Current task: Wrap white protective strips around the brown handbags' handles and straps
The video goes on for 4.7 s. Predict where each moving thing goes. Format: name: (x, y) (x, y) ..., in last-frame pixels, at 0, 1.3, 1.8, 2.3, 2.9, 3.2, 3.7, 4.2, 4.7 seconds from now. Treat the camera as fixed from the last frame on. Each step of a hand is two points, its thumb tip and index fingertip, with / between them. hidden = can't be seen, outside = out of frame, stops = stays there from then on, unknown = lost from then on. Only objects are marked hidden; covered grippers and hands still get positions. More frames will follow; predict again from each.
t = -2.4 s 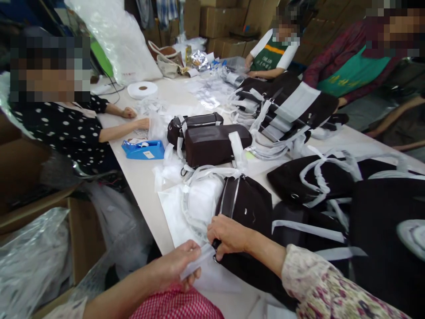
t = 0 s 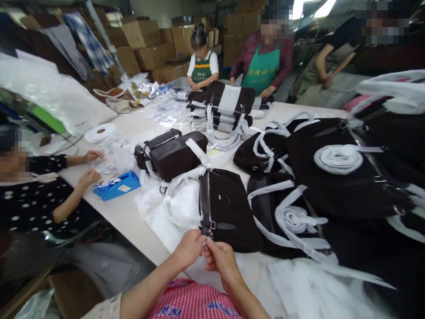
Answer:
small white protective strip: (207, 243) hidden hidden (218, 238) (214, 236) (215, 235) (215, 238) (212, 242) (203, 235)
right hand: (206, 236)/(204, 251) outside outside unknown

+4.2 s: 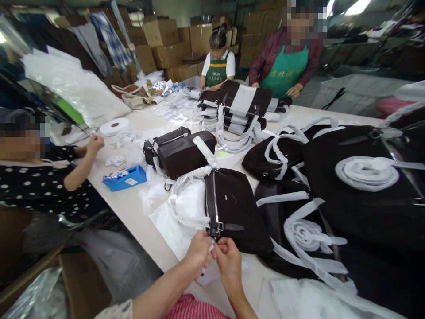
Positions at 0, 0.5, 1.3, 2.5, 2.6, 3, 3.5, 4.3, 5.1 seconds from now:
small white protective strip: (212, 246) (204, 238) hidden (198, 276) (197, 277) (194, 280) (195, 270) (197, 256) (202, 271)
left hand: (211, 239)/(213, 239) (206, 242)/(204, 232) (204, 251)/(197, 236) (207, 251)/(206, 250) (206, 251)/(205, 250) (208, 247)/(204, 251) (204, 252)/(204, 252) (199, 245)/(199, 246) (203, 245)/(203, 251)
right hand: (214, 241)/(218, 247) (209, 243)/(208, 250) (204, 243)/(203, 246) (206, 244)/(207, 247) (208, 245)/(210, 249) (214, 252)/(205, 250) (204, 249)/(204, 245) (201, 237)/(198, 240) (207, 242)/(200, 238)

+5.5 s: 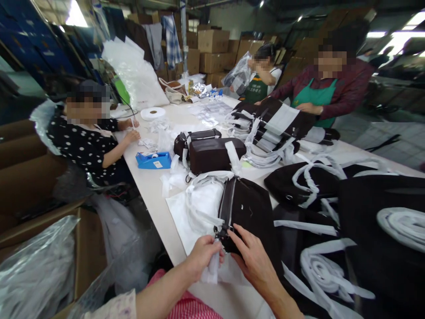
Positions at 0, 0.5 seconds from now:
small white protective strip: (212, 264) (208, 255)
right hand: (238, 249)/(229, 232) (246, 267)/(242, 250)

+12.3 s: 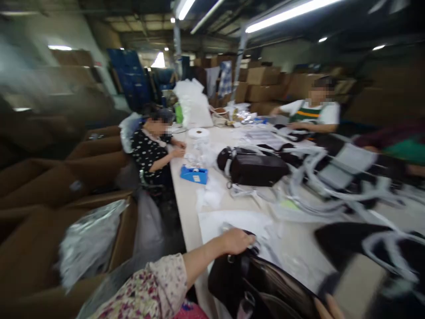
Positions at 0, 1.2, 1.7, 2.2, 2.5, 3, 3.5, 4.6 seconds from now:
clear bubble wrap sheet: (113, 288) (113, 288) (81, 263) hidden hidden hidden outside hidden
left hand: (256, 242)/(253, 253) (129, 261)/(129, 251) (115, 249)/(110, 254) outside unknown

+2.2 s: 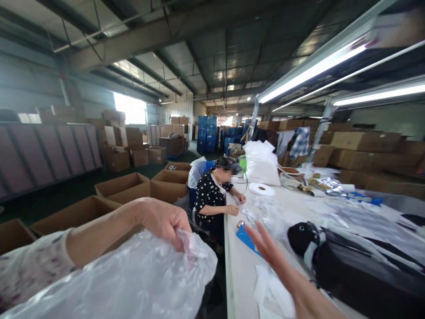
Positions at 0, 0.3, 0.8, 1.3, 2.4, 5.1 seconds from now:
clear bubble wrap sheet: (133, 285) hidden outside outside outside hidden
left hand: (183, 255)/(192, 260) (160, 200)/(162, 204) (160, 198)/(155, 203) (173, 206)/(168, 208) (193, 275)/(188, 278) outside
right hand: (235, 274)/(237, 237) outside (328, 274)/(350, 284) (376, 276)/(411, 295) (268, 285)/(253, 244) unknown

